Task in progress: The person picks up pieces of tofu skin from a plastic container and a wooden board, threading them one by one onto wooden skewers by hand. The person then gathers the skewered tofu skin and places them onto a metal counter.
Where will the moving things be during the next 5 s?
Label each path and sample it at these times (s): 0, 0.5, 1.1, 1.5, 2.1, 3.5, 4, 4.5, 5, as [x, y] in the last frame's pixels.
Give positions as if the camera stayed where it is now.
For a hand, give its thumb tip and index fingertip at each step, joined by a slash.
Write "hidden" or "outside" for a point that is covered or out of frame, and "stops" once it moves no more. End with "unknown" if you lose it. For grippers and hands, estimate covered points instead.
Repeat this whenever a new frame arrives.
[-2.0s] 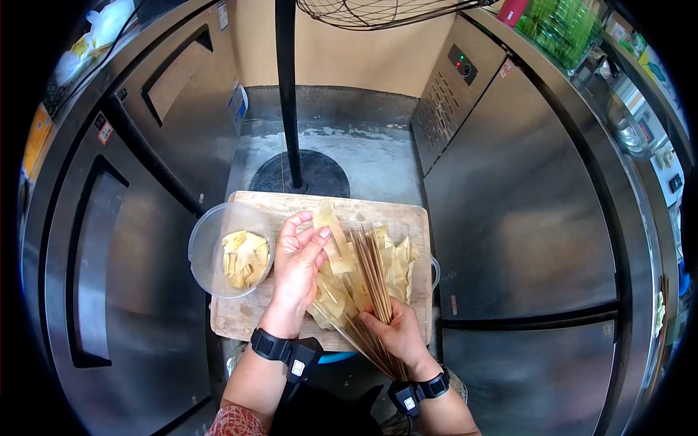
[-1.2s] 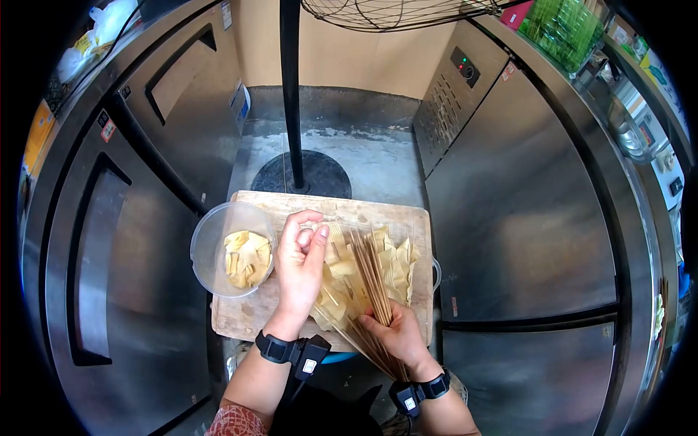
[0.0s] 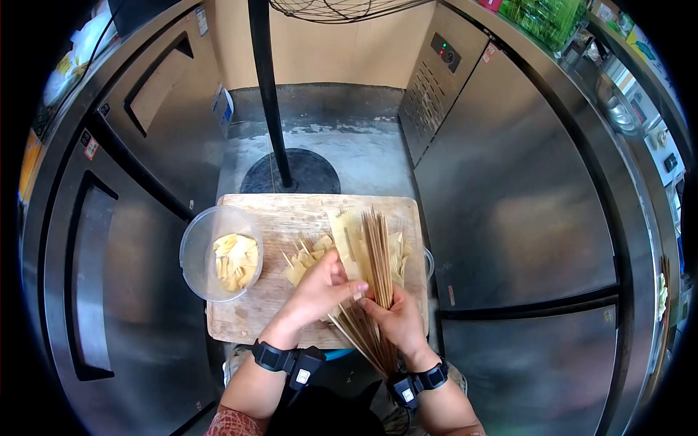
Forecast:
bundle of wooden skewers: [383, 286] [380, 286] [380, 287] [379, 287] [374, 284] [379, 286] [369, 290] stops
pale yellow tofu skin strip: [351, 246] [350, 260] [342, 264] [338, 265] [338, 265] [338, 265] hidden hidden hidden
pale yellow tofu skin strip: hidden hidden hidden hidden [244, 229] [311, 237] [304, 235] [290, 230] [310, 235]
left hand: [364, 280]/[357, 262] [364, 276]/[364, 267] [323, 251]/[322, 255] [239, 260]/[234, 252] [228, 216]/[236, 218] [312, 237]/[309, 236] [307, 237]/[279, 202] [291, 222]/[261, 191] [315, 237]/[295, 200]
right hand: [362, 298]/[367, 295] [361, 301]/[366, 296] [369, 299]/[366, 290] [367, 300]/[366, 289] [360, 300]/[360, 287] [363, 297]/[366, 291] [352, 304]/[354, 302] [347, 310]/[350, 307] [349, 304]/[352, 299]

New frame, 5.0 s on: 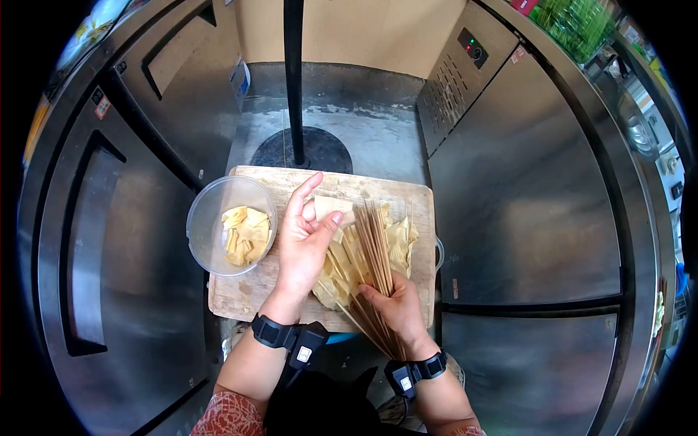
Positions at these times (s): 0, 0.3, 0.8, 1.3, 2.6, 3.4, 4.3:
pale yellow tofu skin strip: [333, 211] [325, 207] [339, 221] [333, 212] [350, 226] [335, 225] [322, 221]
left hand: [339, 214]/[320, 174] [328, 208]/[317, 178] [336, 217]/[337, 207] [330, 211]/[330, 197] [344, 227]/[348, 204] [320, 213]/[314, 191] [306, 201]/[298, 187]

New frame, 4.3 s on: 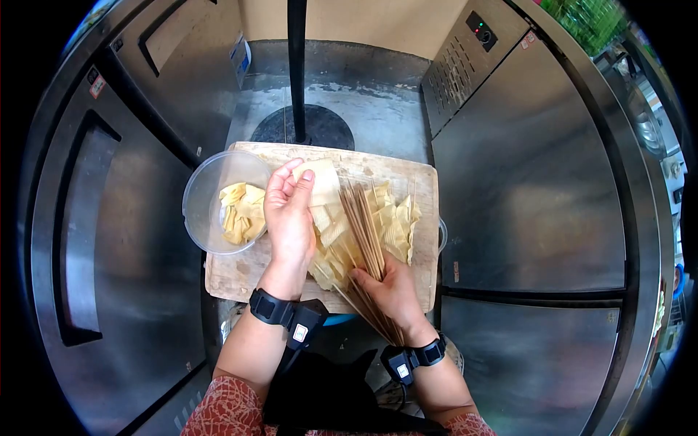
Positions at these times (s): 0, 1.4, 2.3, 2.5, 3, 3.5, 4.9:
bundle of wooden skewers: [370, 253] [410, 243] [400, 245] [397, 245] [390, 248] [392, 249] [401, 251]
pale yellow tofu skin strip: [324, 196] [383, 217] [372, 225] [371, 224] [355, 212] hidden hidden
left hand: [307, 175]/[300, 160] [389, 243]/[378, 204] [378, 274]/[368, 238] [382, 264]/[371, 237] [361, 240]/[363, 229] [261, 186]/[258, 178] [339, 189]/[329, 195]
right hand: [357, 272]/[364, 259] [387, 250]/[390, 248] [386, 263]/[394, 245] [386, 261]/[390, 245] [376, 267]/[376, 248] [378, 261]/[378, 251] [382, 260]/[385, 252]

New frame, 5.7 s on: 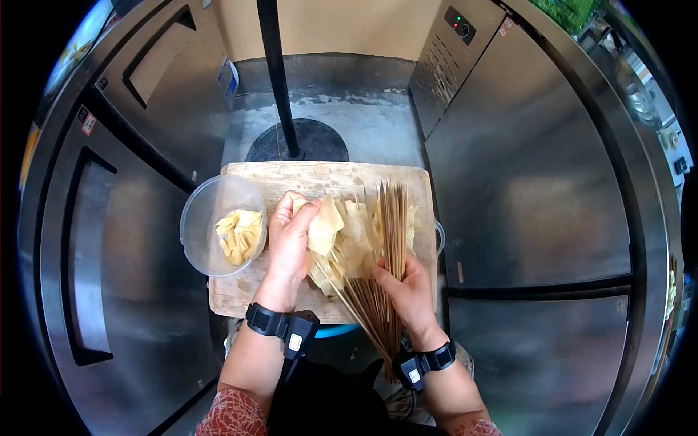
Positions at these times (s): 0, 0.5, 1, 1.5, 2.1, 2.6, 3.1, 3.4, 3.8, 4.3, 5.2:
bundle of wooden skewers: [395, 257] [396, 252] [396, 252] [396, 257] [371, 263] [371, 263] [375, 264] [384, 259] [375, 260] [378, 261] [392, 258]
pale yellow tofu skin strip: [323, 223] [345, 211] [343, 215] [334, 216] [307, 191] [304, 190] [338, 220] [348, 236] [328, 215] [341, 222] [359, 232]
left hand: [316, 201]/[309, 208] [330, 214]/[339, 191] [334, 213]/[329, 209] [313, 199]/[321, 191] [306, 189]/[307, 173] [308, 192]/[299, 173] [328, 206]/[331, 198] [351, 227]/[353, 220] [320, 202]/[306, 181] [326, 207]/[331, 201] [366, 239]/[355, 215]
right hand: [375, 270]/[379, 265] [378, 269]/[381, 264] [377, 269]/[380, 265] [375, 272]/[378, 269] [351, 280]/[357, 277] [353, 280]/[360, 277] [355, 281]/[361, 276] [363, 273]/[369, 270] [357, 279]/[363, 275] [358, 279]/[365, 277] [369, 268]/[375, 262]

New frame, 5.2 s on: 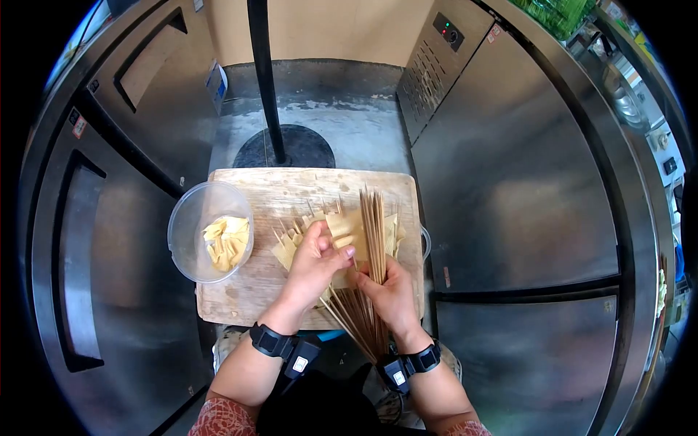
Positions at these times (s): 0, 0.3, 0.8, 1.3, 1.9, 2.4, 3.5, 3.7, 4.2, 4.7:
bundle of wooden skewers: [377, 264] [368, 266] [372, 264] [369, 271] [362, 269] [359, 270] [363, 267] [366, 267] [371, 269] [365, 267]
pale yellow tofu skin strip: [345, 239] [341, 241] [344, 245] [326, 237] hidden hidden hidden hidden hidden hidden
pale yellow tofu skin strip: hidden hidden hidden hidden hidden hidden [311, 214] [318, 219] [324, 193] [317, 208]
left hand: [352, 245]/[341, 222] [350, 248]/[336, 220] [346, 253]/[329, 229] [337, 258]/[337, 253] [223, 221]/[220, 211] [229, 236]/[229, 232] [293, 208]/[293, 197] [309, 208]/[306, 203] [320, 201]/[305, 183] [316, 207]/[307, 187]
right hand: [355, 274]/[361, 268] [357, 288]/[362, 267] [359, 285]/[371, 264] [355, 290]/[352, 283] [349, 278]/[347, 280] [349, 287]/[346, 279] [345, 279]/[344, 272] [349, 282]/[347, 273] [348, 285]/[351, 283] [345, 286]/[351, 284]

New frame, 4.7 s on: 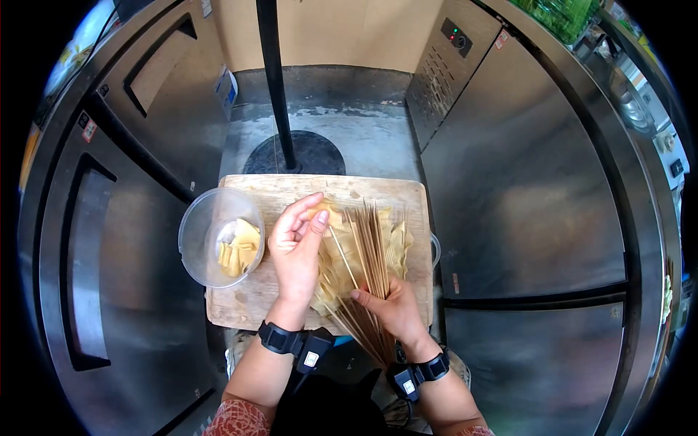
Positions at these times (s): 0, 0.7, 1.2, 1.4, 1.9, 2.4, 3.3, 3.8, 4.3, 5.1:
pale yellow tofu skin strip: [328, 216] [343, 247] [314, 211] [311, 219] [333, 238] [324, 238] [353, 248] [356, 253] hidden hidden
left hand: [327, 215]/[319, 195] [342, 232]/[343, 225] [317, 216]/[307, 201] [310, 213]/[308, 199] [327, 224]/[332, 228] [311, 215]/[314, 211] [364, 270]/[354, 253] [346, 276]/[345, 265] [252, 233]/[252, 223] [229, 199]/[233, 203]
right hand: [355, 292]/[361, 291] [359, 286]/[365, 284] [349, 289]/[356, 290] [348, 290]/[354, 290] [350, 288]/[356, 286] [348, 293]/[355, 293] [369, 291]/[378, 271] [367, 290]/[369, 276] [357, 289]/[355, 282] [359, 293]/[360, 280]

